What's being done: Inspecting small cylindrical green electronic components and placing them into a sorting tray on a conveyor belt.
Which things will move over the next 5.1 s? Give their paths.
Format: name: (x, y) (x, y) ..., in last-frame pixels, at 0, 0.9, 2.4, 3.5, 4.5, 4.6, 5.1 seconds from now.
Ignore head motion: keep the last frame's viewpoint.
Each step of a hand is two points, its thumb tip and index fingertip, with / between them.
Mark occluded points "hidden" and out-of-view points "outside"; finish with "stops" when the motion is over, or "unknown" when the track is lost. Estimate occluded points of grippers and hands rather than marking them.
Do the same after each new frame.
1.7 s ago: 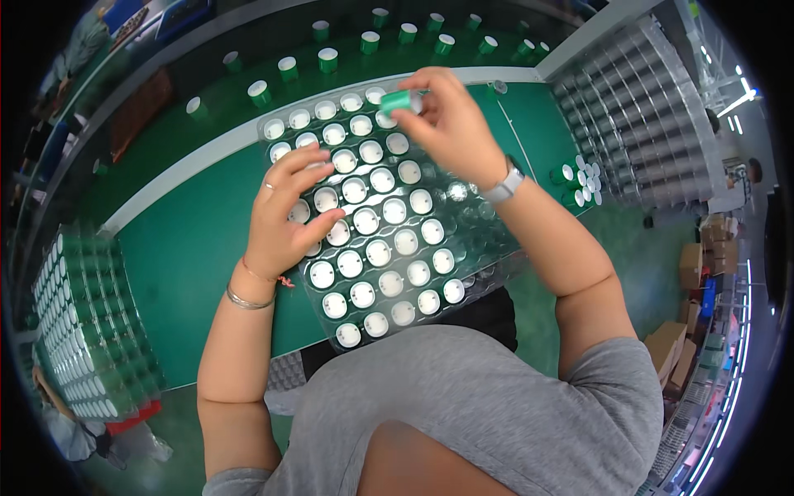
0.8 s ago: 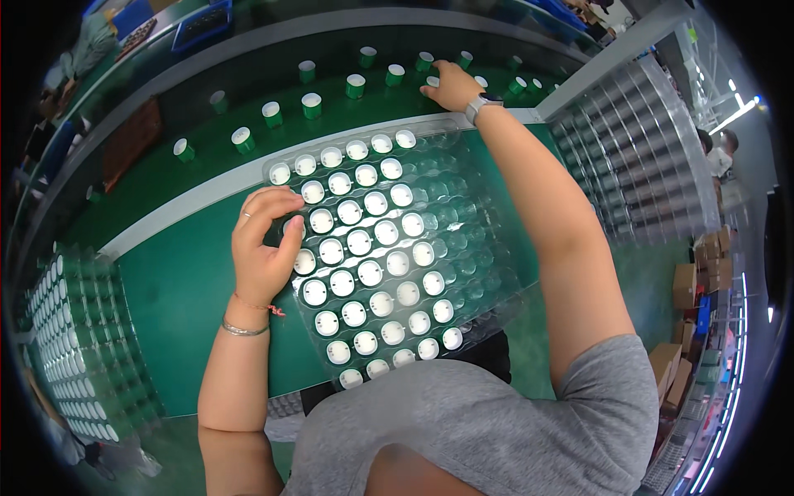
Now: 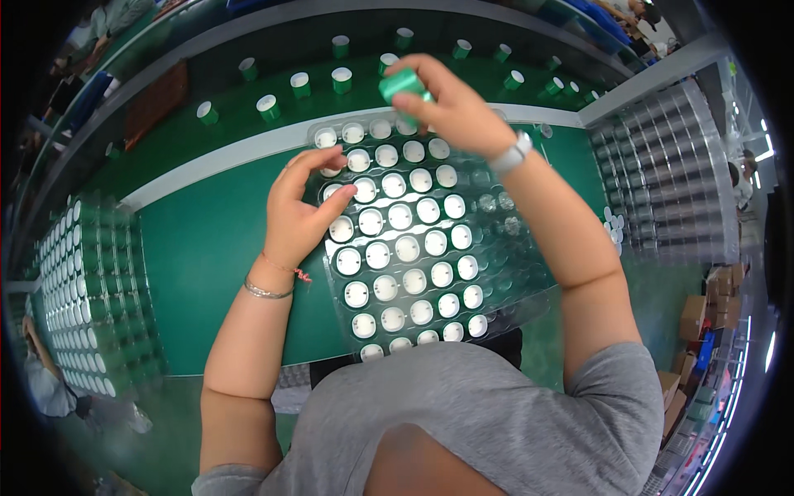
green cylindrical component with white cap: (401, 86) (345, 168) (347, 165) (319, 171) (339, 178) stops
green cylindrical component with white cap: hidden (397, 156) (383, 159) (382, 155) (368, 168) stops
left hand: (352, 194)/(341, 154) (341, 188)/(333, 149) (344, 187)/(334, 147) (325, 173)/(316, 141) (355, 199)/(333, 159) stops
right hand: (393, 100)/(389, 74) (389, 183)/(385, 147) (386, 178)/(374, 134) (381, 167)/(372, 130) (377, 184)/(358, 143) stops

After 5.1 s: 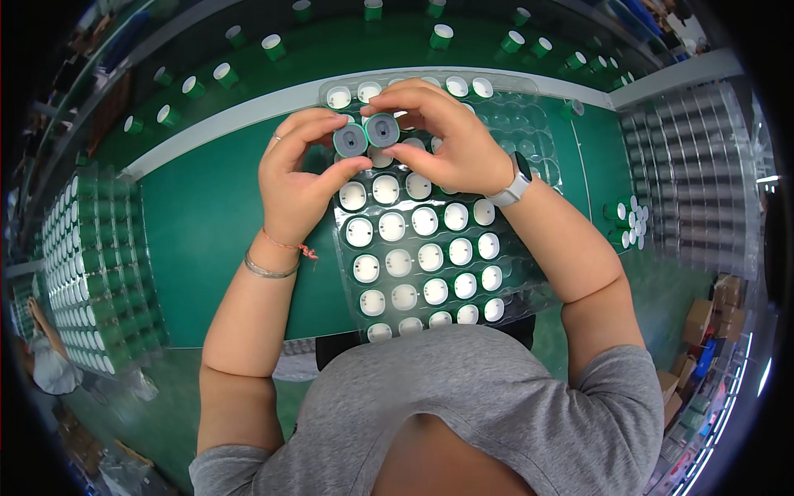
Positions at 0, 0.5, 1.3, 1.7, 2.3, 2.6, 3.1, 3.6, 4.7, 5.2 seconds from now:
green cylindrical component with white cap: (350, 140) (350, 131) (356, 129) (378, 145) (513, 143) (501, 141) stops
green cylindrical component with white cap: (381, 130) (388, 120) (492, 75) (491, 115) stops
green cylindrical component with white cap: (512, 42) (512, 42) (512, 42) (512, 42) (512, 42) (512, 42) (512, 42) (444, 15) (362, 134) (365, 136)
green cylindrical component with white cap: (541, 47) (541, 47) (541, 47) (541, 47) (541, 47) (541, 47) (479, 39) hidden (416, 147) (415, 132)
left hand: (367, 162)/(345, 121) (362, 154)/(339, 112) (351, 153)/(341, 112) (365, 172)/(356, 133) (370, 179)/(358, 133) (362, 177)/(351, 138) (355, 170)/(354, 144) (354, 166)/(355, 138) (362, 163)/(356, 117) (364, 161)/(358, 118)
right hand: (393, 150)/(372, 103) (401, 141)/(383, 107) (492, 81)/(491, 57) (482, 126)/(473, 93) (502, 149)/(499, 126) (495, 147)/(493, 112) (461, 52)/(454, 19) (425, 43)/(422, 21) (405, 169)/(401, 139) (415, 155)/(407, 120)

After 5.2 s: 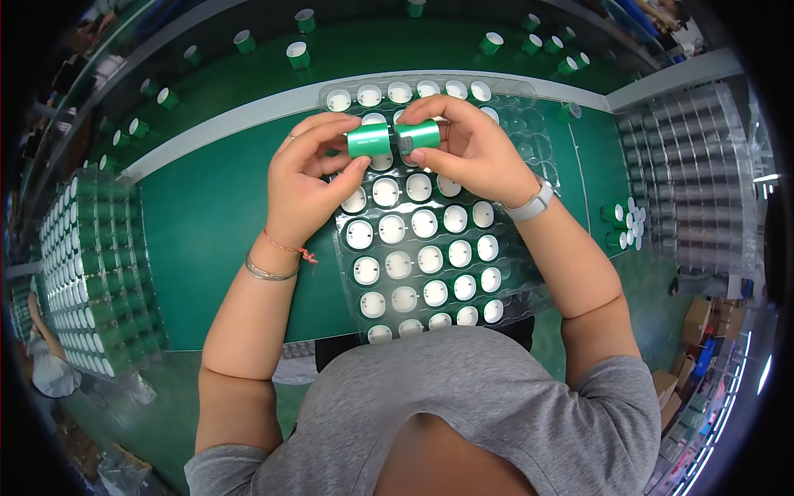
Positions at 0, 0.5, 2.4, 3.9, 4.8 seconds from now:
green cylindrical component with white cap: (368, 140) (374, 140) (392, 135) (386, 138) (512, 212)
green cylindrical component with white cap: (418, 136) (416, 137) (438, 132) (443, 132) (562, 208)
left hand: (364, 164)/(358, 121) (366, 165)/(363, 121) (383, 154)/(370, 108) (386, 157)/(373, 115) (484, 223)/(491, 183)
right hand: (414, 158)/(407, 123) (414, 162)/(410, 116) (417, 148)/(390, 105) (422, 142)/(402, 99) (499, 177)/(500, 141)

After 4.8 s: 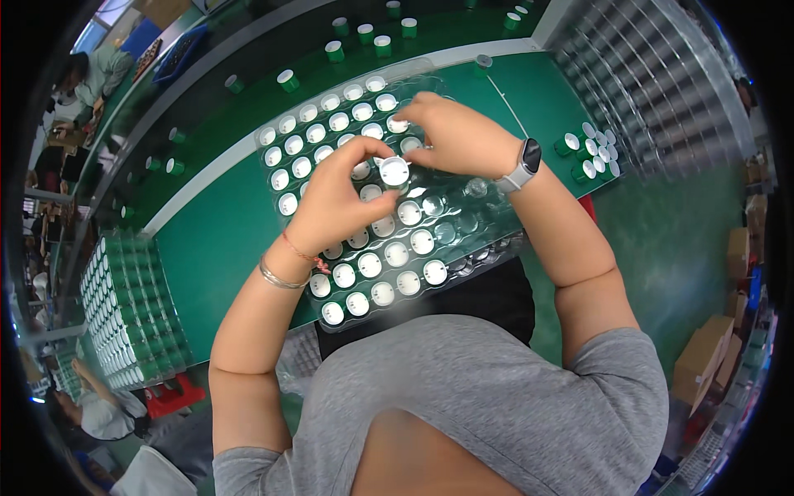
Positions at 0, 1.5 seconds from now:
green cylindrical component with white cap: (393, 172) (415, 150)
left hand: (394, 193)/(389, 157) (261, 140)/(255, 135)
right hand: (413, 150)/(404, 119) (375, 8)/outside

